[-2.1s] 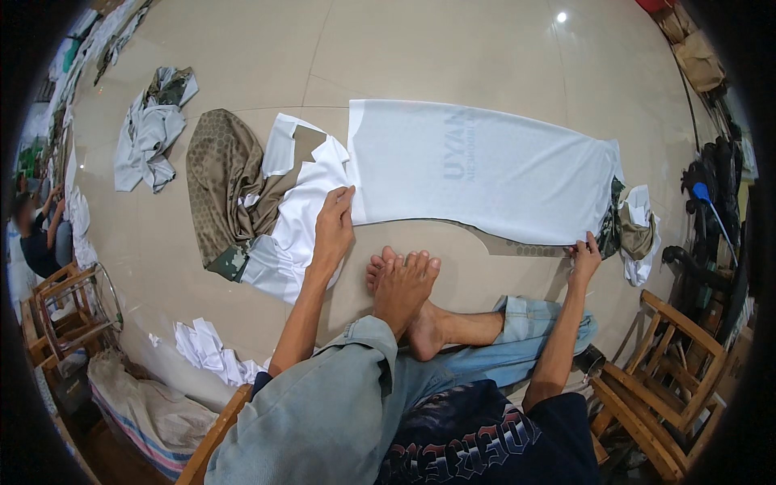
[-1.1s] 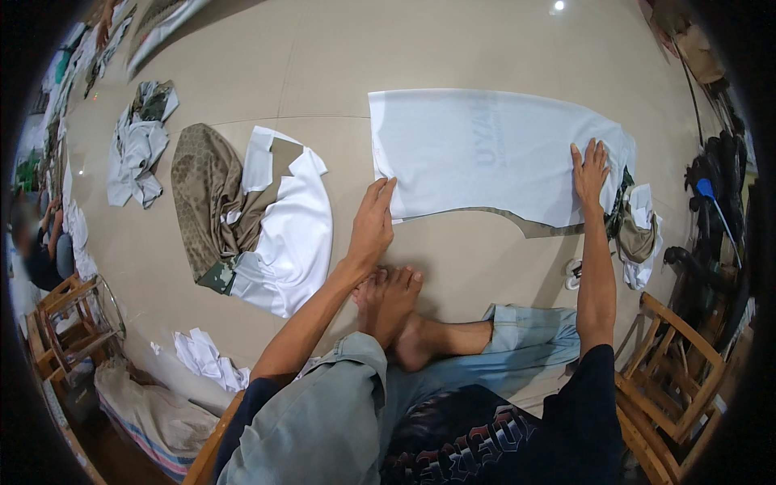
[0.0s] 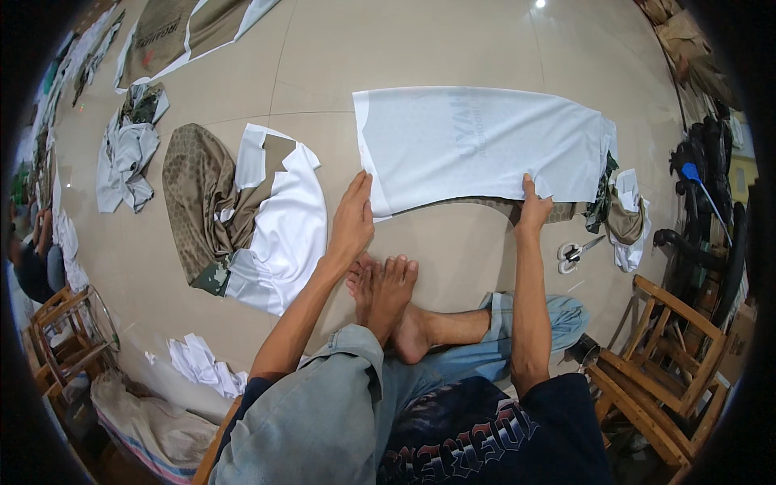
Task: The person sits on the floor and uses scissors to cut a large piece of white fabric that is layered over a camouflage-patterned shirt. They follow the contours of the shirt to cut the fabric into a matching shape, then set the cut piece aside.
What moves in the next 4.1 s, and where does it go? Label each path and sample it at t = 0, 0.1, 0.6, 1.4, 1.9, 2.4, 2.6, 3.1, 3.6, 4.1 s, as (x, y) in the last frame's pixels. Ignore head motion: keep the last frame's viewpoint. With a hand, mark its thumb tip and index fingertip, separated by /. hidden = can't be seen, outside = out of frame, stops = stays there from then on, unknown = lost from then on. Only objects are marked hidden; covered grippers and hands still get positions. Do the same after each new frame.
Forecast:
left hand: (364, 202)/(368, 176) (366, 203)/(370, 176) (366, 203)/(367, 175) (368, 180)/(355, 180) (376, 205)/(363, 211) (373, 212)/(363, 219) (372, 212)/(362, 220) (374, 214)/(363, 222) (375, 215)/(361, 225) (371, 193)/(362, 188)
right hand: (526, 176)/(534, 177) (527, 177)/(534, 176) (529, 182)/(538, 191) (436, 123)/(443, 104) (372, 95)/(375, 90) (371, 95)/(375, 91) (371, 95)/(375, 89) (367, 139)/(371, 102) (366, 175)/(380, 124) (467, 163)/(493, 141)

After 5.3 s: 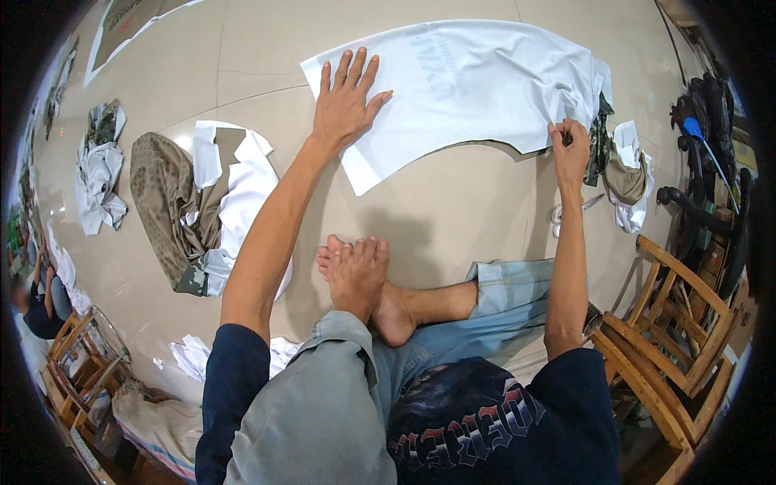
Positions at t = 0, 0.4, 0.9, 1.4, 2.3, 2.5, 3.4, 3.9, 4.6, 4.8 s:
left hand: (388, 94)/(375, 57) (370, 153)/(339, 111) (359, 176)/(341, 136) (354, 175)/(335, 171) (346, 177)/(335, 182) (351, 179)/(340, 183) (358, 179)/(339, 172) stops
right hand: (551, 126)/(559, 126) (520, 145)/(532, 136) (528, 154)/(534, 156) (524, 153)/(529, 153) (522, 154)/(530, 152) (518, 154)/(526, 152) (464, 196)/(459, 195) (345, 136)/(345, 101) (549, 180)/(566, 169) (566, 206)/(582, 204)

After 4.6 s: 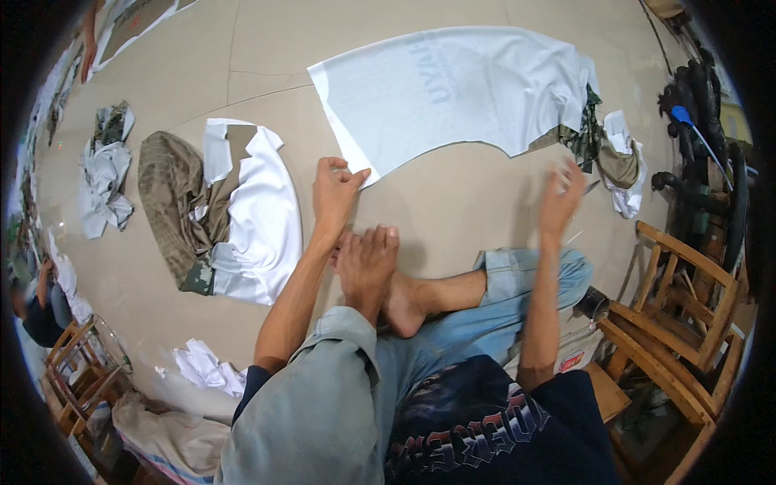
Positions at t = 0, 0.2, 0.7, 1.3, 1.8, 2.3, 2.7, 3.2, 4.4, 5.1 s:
white-handled scissors: (586, 190) (580, 202) (563, 218) (493, 244) (417, 214) (405, 204) (405, 204) (403, 204) (389, 180) (372, 152)
right hand: (551, 169)/(566, 159) (569, 199)/(584, 197) (546, 222)/(575, 207) (502, 251)/(498, 219) (425, 234)/(419, 206) (411, 228)/(408, 202) (409, 230)/(407, 201) (408, 232)/(407, 201) (393, 203)/(394, 181) (375, 176)/(378, 158)

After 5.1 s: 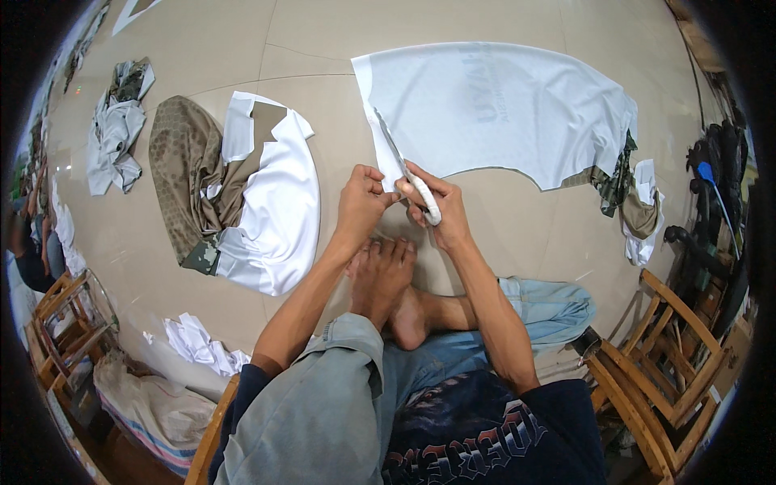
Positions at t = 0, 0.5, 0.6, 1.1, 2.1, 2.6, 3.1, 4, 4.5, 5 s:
folded white shirt panel with camouflage trim: (497, 107) (494, 107) (494, 107) (495, 106) (504, 108) (505, 109) (521, 106) (526, 110) (524, 112) (522, 117)
white-handled scissors: (406, 170) (397, 151) (396, 150) (396, 153) (493, 198) (615, 123) (608, 79) (446, 257) (436, 216) (440, 210)
white fabric offcut strip: (381, 148) (380, 145) (380, 144) (381, 146) (326, 86) (326, 86) (326, 86) (326, 86) (365, 168) (363, 166)
left hand: (395, 195)/(380, 179) (397, 197)/(381, 181) (397, 197)/(382, 182) (397, 197)/(381, 183) (282, 87)/(257, 65) (412, 98)/(413, 58) (435, 136)/(419, 99) (408, 141)/(384, 123) (417, 158)/(416, 166) (416, 156)/(413, 164)
right hand: (401, 188)/(405, 167) (398, 168)/(398, 149) (397, 168)/(398, 150) (395, 168)/(397, 151) (482, 201)/(502, 171) (602, 131)/(624, 124) (591, 94)/(609, 79) (454, 271)/(453, 241) (437, 228)/(435, 203) (436, 229)/(438, 203)

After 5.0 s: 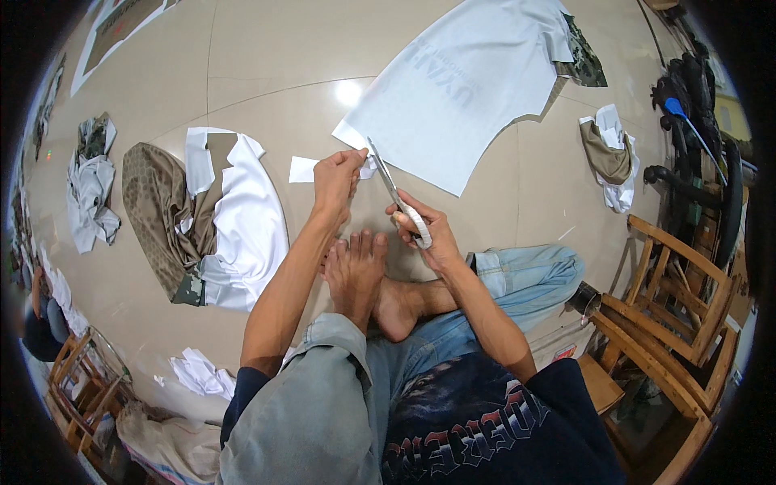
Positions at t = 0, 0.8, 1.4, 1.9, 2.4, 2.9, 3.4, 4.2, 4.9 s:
folded white shirt panel with camouflage trim: (463, 90) (462, 86) (461, 80) (460, 79) (461, 83) (479, 73) (436, 107) (156, 158) (74, 226)
white-handled scissors: (398, 198) (397, 176) (397, 163) (391, 152) (519, 171) (542, 180) (541, 187) stops
white fabric offcut strip: (310, 171) (305, 169) (302, 168) (301, 170) (237, 392) hidden hidden hidden hidden
left hand: (365, 151)/(364, 160) (364, 153)/(362, 163) (364, 153)/(363, 164) (366, 161)/(361, 173) (368, 252)/(369, 231) (369, 139)/(351, 111) (409, 158)/(403, 152) (157, 172)/(133, 146) (176, 199)/(164, 184)
right hand: (398, 217)/(397, 191) (406, 193)/(399, 170) (405, 179)/(396, 156) (400, 169)/(392, 148) (506, 183)/(515, 160) (532, 192)/(541, 180) (468, 144)/(490, 114) (486, 150)/(479, 139) (284, 261)/(261, 247)

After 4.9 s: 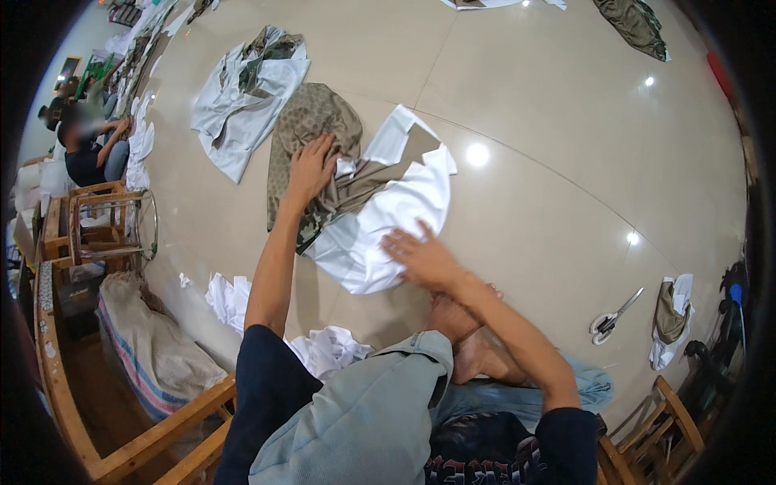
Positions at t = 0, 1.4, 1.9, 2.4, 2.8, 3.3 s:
brown hexagon-patterned fabric with white margins: (358, 190) (527, 183) (522, 193) (555, 239) (617, 350) (608, 290)
left hand: (337, 155)/(333, 135) (384, 213)/(408, 208) (389, 238)/(407, 238) (353, 245)/(366, 235) (183, 139)/(200, 123) (363, 76)/(387, 67)
right hand: (403, 268)/(392, 244) (585, 227)/(590, 224) (582, 280)/(570, 265) (649, 327)/(647, 307) (697, 411)/(707, 388) (720, 388)/(727, 370)

